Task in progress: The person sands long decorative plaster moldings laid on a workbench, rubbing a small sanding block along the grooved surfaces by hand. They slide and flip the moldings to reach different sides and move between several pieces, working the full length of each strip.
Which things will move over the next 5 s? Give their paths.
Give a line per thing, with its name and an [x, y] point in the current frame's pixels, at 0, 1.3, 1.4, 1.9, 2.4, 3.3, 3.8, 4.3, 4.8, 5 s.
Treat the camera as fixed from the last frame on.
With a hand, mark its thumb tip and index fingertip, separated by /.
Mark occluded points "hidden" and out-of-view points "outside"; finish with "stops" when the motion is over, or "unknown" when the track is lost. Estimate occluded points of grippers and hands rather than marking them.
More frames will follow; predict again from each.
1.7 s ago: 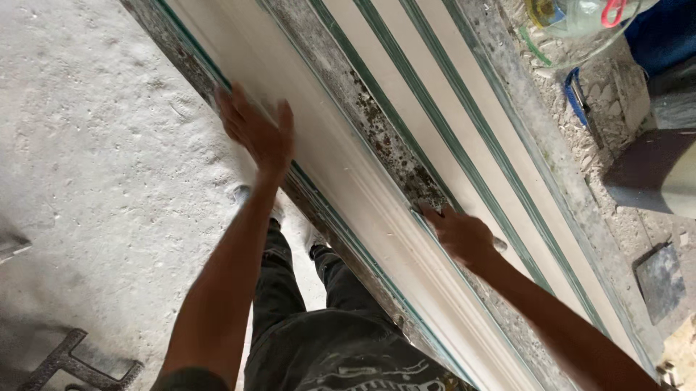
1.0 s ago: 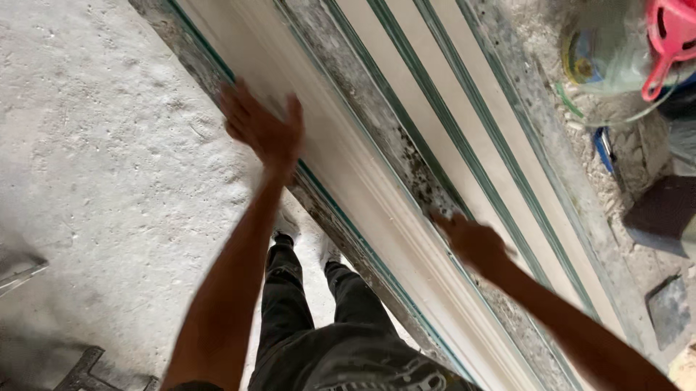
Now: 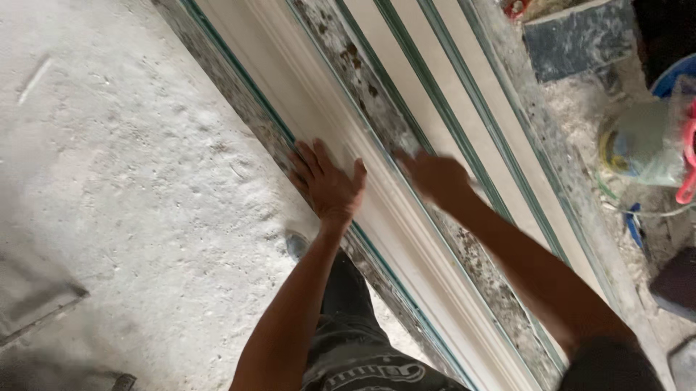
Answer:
small metal scraper knife: [435, 172] [431, 182] [406, 143] [377, 103] outside outside outside outside [357, 40] [383, 90]
left hand: [359, 159]/[311, 138] [238, 53]/[186, 16] outside outside [243, 1]/outside outside outside outside [265, 0]/outside [268, 6]/outside
right hand: [414, 168]/[396, 146] [413, 182]/[388, 157] [395, 151]/[370, 127] [359, 106]/[347, 81] outside outside outside outside [338, 31]/[348, 22] [365, 91]/[375, 76]

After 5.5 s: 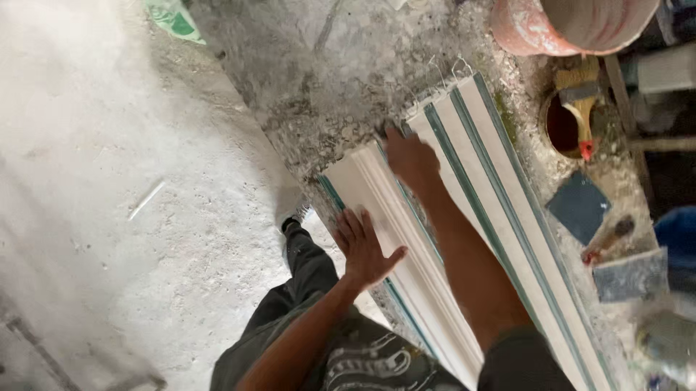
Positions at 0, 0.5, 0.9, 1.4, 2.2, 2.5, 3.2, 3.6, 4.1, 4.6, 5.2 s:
small metal scraper knife: [402, 143] [394, 146] [394, 175] [366, 154] [258, 76] [286, 56] [220, 100] [277, 230] [270, 245] [266, 224] [265, 225]
left hand: [404, 248]/[362, 210] [388, 273]/[362, 222] [364, 280]/[353, 232] [330, 222]/[319, 206] [201, 28]/[204, 34] [227, 24]/[223, 46] [187, 23]/[193, 39] [213, 22]/[206, 19] [289, 167]/[299, 163] [279, 196]/[300, 199] [287, 202]/[291, 197]
right hand: [387, 145]/[391, 132] [382, 150]/[385, 137] [383, 170]/[382, 163] [358, 154]/[359, 141] [258, 87]/[264, 66] [283, 74]/[276, 44] [210, 96]/[217, 106] [274, 216]/[296, 214] [270, 243]/[287, 243] [272, 216]/[269, 221] [275, 219]/[276, 225]

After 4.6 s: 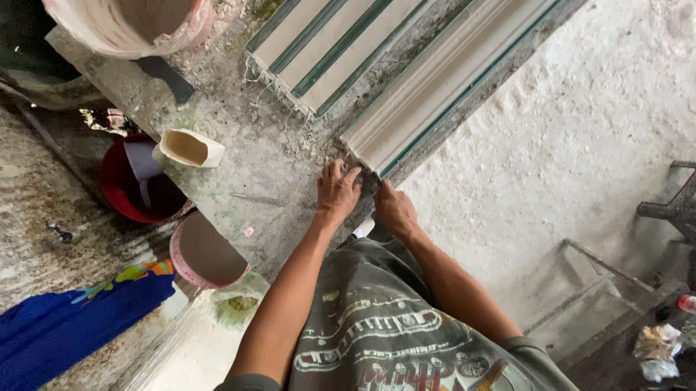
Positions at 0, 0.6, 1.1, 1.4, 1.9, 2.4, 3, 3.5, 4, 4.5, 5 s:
small metal scraper knife: [386, 193] [387, 193] [384, 188] [384, 197] [384, 189] [383, 176] [388, 173] [388, 165] [389, 167] [399, 155] [401, 157]
left hand: [359, 187]/[358, 168] [363, 180]/[358, 176] [361, 187]/[361, 175] [368, 200]/[367, 175] [367, 187]/[365, 169] [371, 183]/[369, 163] [365, 150]/[359, 155] [361, 149]/[359, 150] [364, 148]/[365, 154] [389, 158]/[387, 161] [389, 159]/[388, 161]
right hand: [378, 190]/[383, 190] [380, 187]/[386, 184] [377, 190]/[379, 185] [374, 177]/[377, 178] [369, 178]/[375, 181] [374, 180]/[380, 174] [371, 159]/[383, 162] [371, 157]/[378, 151] [371, 164]/[378, 162] [377, 146]/[386, 147] [374, 145]/[382, 154]

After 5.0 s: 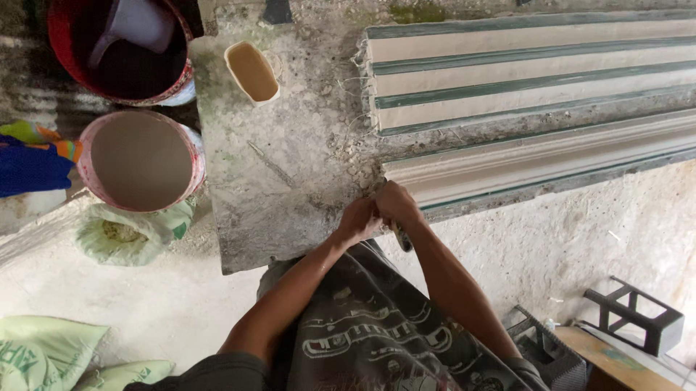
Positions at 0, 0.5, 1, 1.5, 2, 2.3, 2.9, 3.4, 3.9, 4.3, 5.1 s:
small metal scraper knife: [396, 219] [397, 215] [395, 187] [416, 202] [367, 250] [366, 225] [353, 250] [350, 242] [343, 212] [333, 222] [269, 131]
left hand: [384, 214]/[381, 213] [386, 212]/[382, 216] [387, 214]/[375, 219] [382, 207]/[378, 214] [381, 193]/[379, 192] [383, 192]/[369, 181] [381, 185]/[371, 178] [361, 147]/[351, 157] [298, 177]/[295, 170] [288, 176]/[285, 169] [223, 192]/[217, 184]
right hand: [380, 194]/[382, 206] [385, 185]/[390, 190] [369, 190]/[378, 197] [406, 180]/[415, 173] [359, 257]/[365, 235] [358, 238]/[362, 219] [345, 251]/[351, 228] [340, 244]/[348, 221] [336, 219]/[342, 195] [328, 227]/[333, 205] [258, 149]/[254, 124]

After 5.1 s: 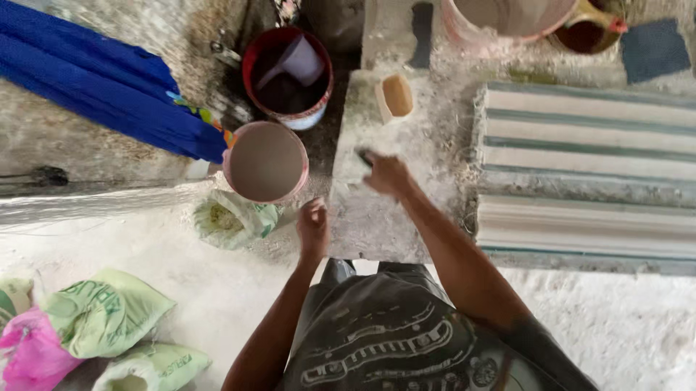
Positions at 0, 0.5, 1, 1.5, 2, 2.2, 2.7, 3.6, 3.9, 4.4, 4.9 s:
small metal scraper knife: [373, 163] [379, 222] [356, 201] [356, 215] [448, 274] [464, 300] [449, 300] [452, 288] [457, 274] [453, 258] [453, 238]
left hand: [321, 206]/[317, 199] [286, 226]/[282, 221] [312, 210]/[315, 207] [277, 227]/[279, 231] [293, 210]/[286, 208] [310, 197]/[306, 190] [381, 224]/[375, 216] [417, 240]/[443, 234] [427, 245]/[447, 233] [441, 233]/[453, 219] [442, 230]/[453, 214]
right hand: [360, 176]/[362, 155] [369, 218]/[374, 226] [357, 209]/[358, 206] [359, 231]/[361, 219] [441, 277]/[454, 272] [474, 286]/[467, 284] [457, 297]/[458, 285] [446, 280]/[443, 276] [451, 280]/[446, 272] [450, 267]/[443, 259] [450, 252]/[450, 246]

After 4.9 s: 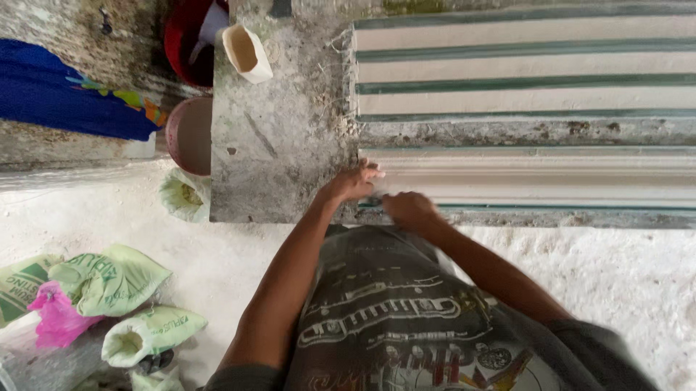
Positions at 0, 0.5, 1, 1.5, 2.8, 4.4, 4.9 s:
small metal scraper knife: [391, 199] [379, 197] [417, 212] [428, 258] [337, 221] [468, 225] [638, 237]
left hand: [372, 190]/[387, 173] [375, 181]/[386, 169] [364, 200]/[373, 172] [339, 206]/[359, 187] [394, 190]/[396, 178] [426, 210]/[446, 184] [484, 216]/[497, 194]
right hand: [387, 213]/[389, 207] [383, 206]/[385, 204] [409, 211]/[413, 202] [422, 259]/[434, 247] [357, 212]/[369, 218] [501, 210]/[484, 211] [629, 229]/[648, 229]

